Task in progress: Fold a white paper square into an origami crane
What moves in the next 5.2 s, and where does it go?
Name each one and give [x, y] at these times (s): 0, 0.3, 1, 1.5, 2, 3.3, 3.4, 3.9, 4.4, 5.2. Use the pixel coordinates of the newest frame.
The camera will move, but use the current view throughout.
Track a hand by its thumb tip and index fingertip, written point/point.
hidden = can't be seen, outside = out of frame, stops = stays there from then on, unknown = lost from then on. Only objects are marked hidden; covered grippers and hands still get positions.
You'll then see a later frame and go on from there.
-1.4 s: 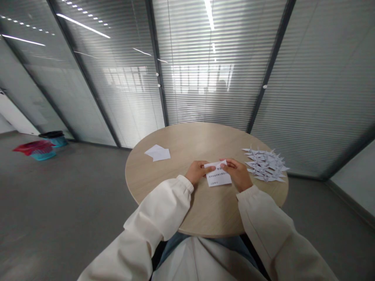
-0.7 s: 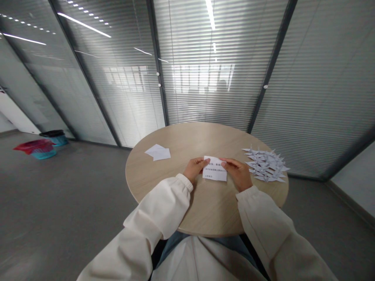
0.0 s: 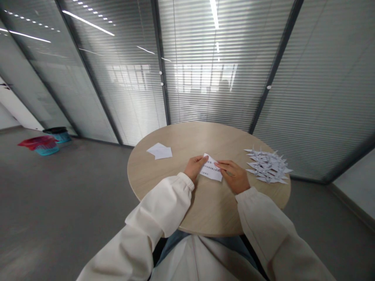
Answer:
white origami paper with printed text: [212, 169] [211, 168] [210, 169] [212, 171] [212, 172] [210, 176] [210, 176] [211, 177] stops
left hand: [210, 157]/[211, 163] [210, 157]/[211, 163] [214, 161]/[210, 162] [217, 165]/[213, 165] [216, 163]/[214, 165] [213, 159]/[209, 166] [213, 159]/[208, 165] [212, 159]/[208, 166] [218, 166]/[213, 167] [217, 167]/[213, 168]
right hand: [222, 168]/[214, 165] [220, 170]/[212, 167] [218, 172]/[211, 169] [216, 171]/[215, 172] [215, 172]/[216, 175] [215, 175]/[215, 178] stops

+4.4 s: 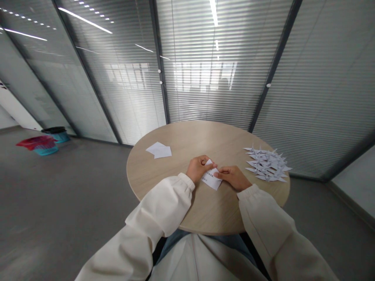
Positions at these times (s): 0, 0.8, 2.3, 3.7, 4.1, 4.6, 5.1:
white origami paper with printed text: [212, 176] [213, 177] [211, 170] [217, 169] [212, 160] [216, 160] [217, 164]
left hand: [218, 165]/[213, 166] [217, 166]/[213, 167] [213, 161]/[209, 158] [217, 164]/[215, 170] [211, 157]/[210, 161] [216, 163]/[217, 164] [218, 164]/[218, 168]
right hand: [214, 174]/[214, 178] [215, 174]/[215, 178] [218, 169]/[217, 172] [224, 163]/[219, 157] [217, 171]/[213, 167] [219, 165]/[219, 165] [219, 166]/[221, 166]

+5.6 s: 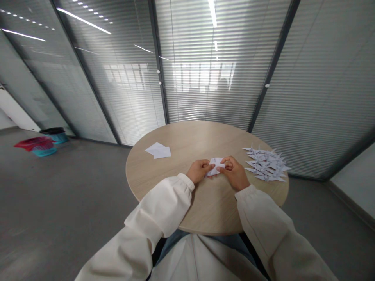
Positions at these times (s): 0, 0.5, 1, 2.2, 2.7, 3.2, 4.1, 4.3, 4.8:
left hand: [216, 166]/[213, 171] [219, 171]/[218, 169] [220, 174]/[216, 172] [214, 160]/[214, 160] [214, 160]/[214, 158] [214, 159]/[214, 157] [216, 162]/[214, 161] stops
right hand: [217, 168]/[222, 164] [218, 168]/[222, 163] [218, 169]/[219, 162] [217, 172]/[218, 172] [217, 172]/[217, 172] [217, 171]/[218, 172] [215, 173]/[216, 174] [215, 173]/[216, 174] [215, 171]/[218, 176]

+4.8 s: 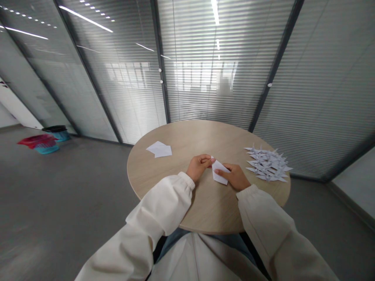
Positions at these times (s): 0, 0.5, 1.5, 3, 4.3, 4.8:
left hand: [216, 160]/[215, 162] [215, 158]/[215, 160] [217, 162]/[213, 162] [219, 163]/[216, 166] [216, 162]/[212, 169] [218, 163]/[212, 171]

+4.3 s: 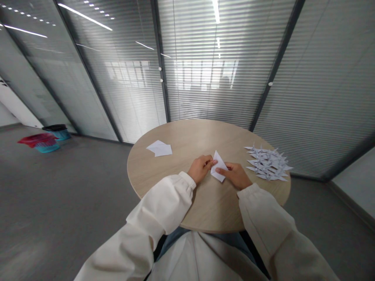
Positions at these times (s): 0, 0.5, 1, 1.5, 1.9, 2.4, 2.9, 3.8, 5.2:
white origami paper with printed text: [219, 168] [219, 167] [220, 165] [218, 161] [218, 161] [220, 160] [219, 159] [220, 167] [216, 170]
left hand: [217, 162]/[212, 168] [218, 163]/[212, 170] [218, 162]/[212, 170] [214, 157]/[208, 167] [215, 158]/[208, 167] [215, 158]/[211, 167] [220, 167]/[215, 152] [215, 161]/[214, 166] [214, 160]/[213, 164]
right hand: [217, 170]/[216, 170] [217, 169]/[216, 169] [218, 167]/[216, 167] [223, 161]/[221, 165] [224, 161]/[223, 165] [226, 160]/[225, 164] [227, 160]/[226, 165] [222, 161]/[224, 162] [222, 164]/[221, 163]

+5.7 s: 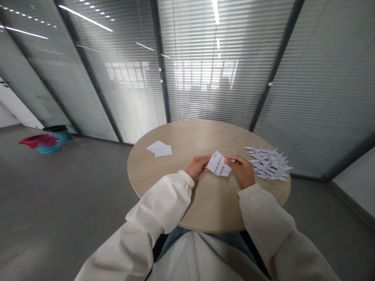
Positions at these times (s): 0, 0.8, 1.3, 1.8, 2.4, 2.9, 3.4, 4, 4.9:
white origami paper with printed text: [219, 165] [221, 166] [220, 166] [222, 174] [223, 172] [216, 169] [214, 171] [211, 168] [214, 160]
left hand: [213, 155]/[216, 161] [214, 158]/[221, 164] [216, 161]/[222, 164] [218, 162]/[223, 164] [221, 173]/[222, 166] [217, 166]/[215, 161] [216, 165]/[214, 159] [211, 160]/[210, 160] [211, 157]/[212, 156]
right hand: [227, 160]/[225, 158] [227, 160]/[227, 158] [226, 161]/[224, 158] [220, 165]/[224, 153] [224, 162]/[225, 156] [219, 166]/[219, 158] [220, 165]/[218, 164] [218, 171]/[214, 163] [222, 162]/[221, 159]

